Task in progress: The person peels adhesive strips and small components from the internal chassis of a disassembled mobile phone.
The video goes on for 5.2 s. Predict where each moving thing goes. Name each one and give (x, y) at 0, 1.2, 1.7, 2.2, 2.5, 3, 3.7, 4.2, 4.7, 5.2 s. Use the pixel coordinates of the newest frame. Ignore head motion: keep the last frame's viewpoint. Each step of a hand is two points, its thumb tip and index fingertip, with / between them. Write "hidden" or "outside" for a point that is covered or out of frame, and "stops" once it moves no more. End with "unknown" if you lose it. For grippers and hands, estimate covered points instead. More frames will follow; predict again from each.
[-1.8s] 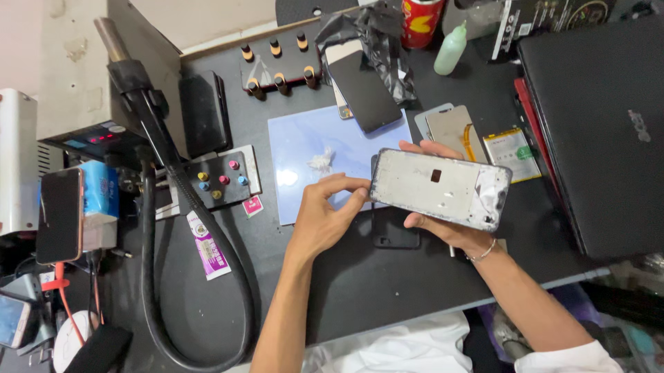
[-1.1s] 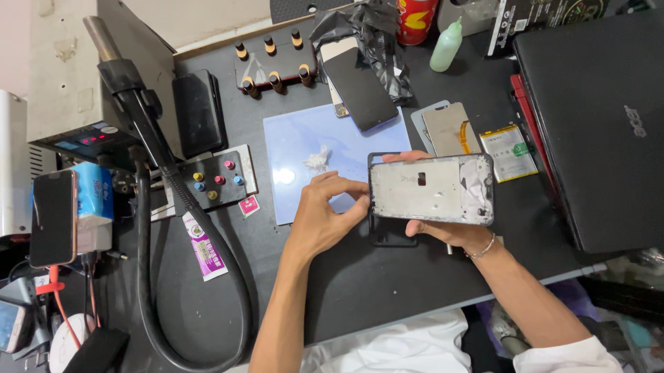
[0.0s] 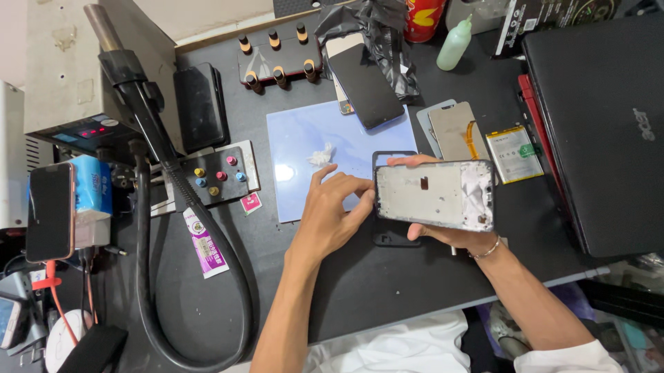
disassembled phone chassis: (435, 195) (445, 191) (433, 205) (432, 207) (430, 209) (429, 209) (431, 208) (431, 206) (439, 195) (434, 200)

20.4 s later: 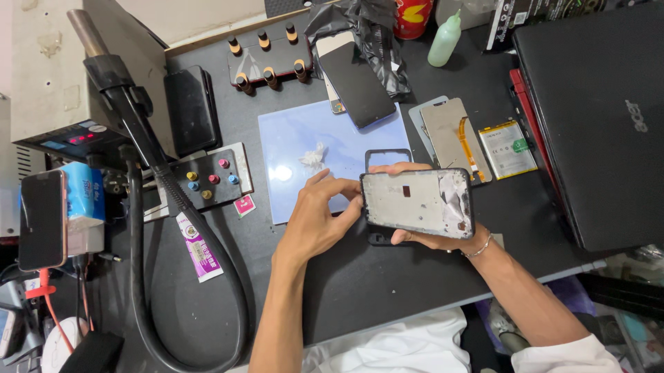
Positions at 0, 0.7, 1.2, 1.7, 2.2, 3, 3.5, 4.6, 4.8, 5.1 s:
left hand: (358, 201)/(361, 194) (358, 194)/(361, 192) (358, 197)/(358, 196) (357, 201)/(359, 196) (358, 197)/(359, 178) stops

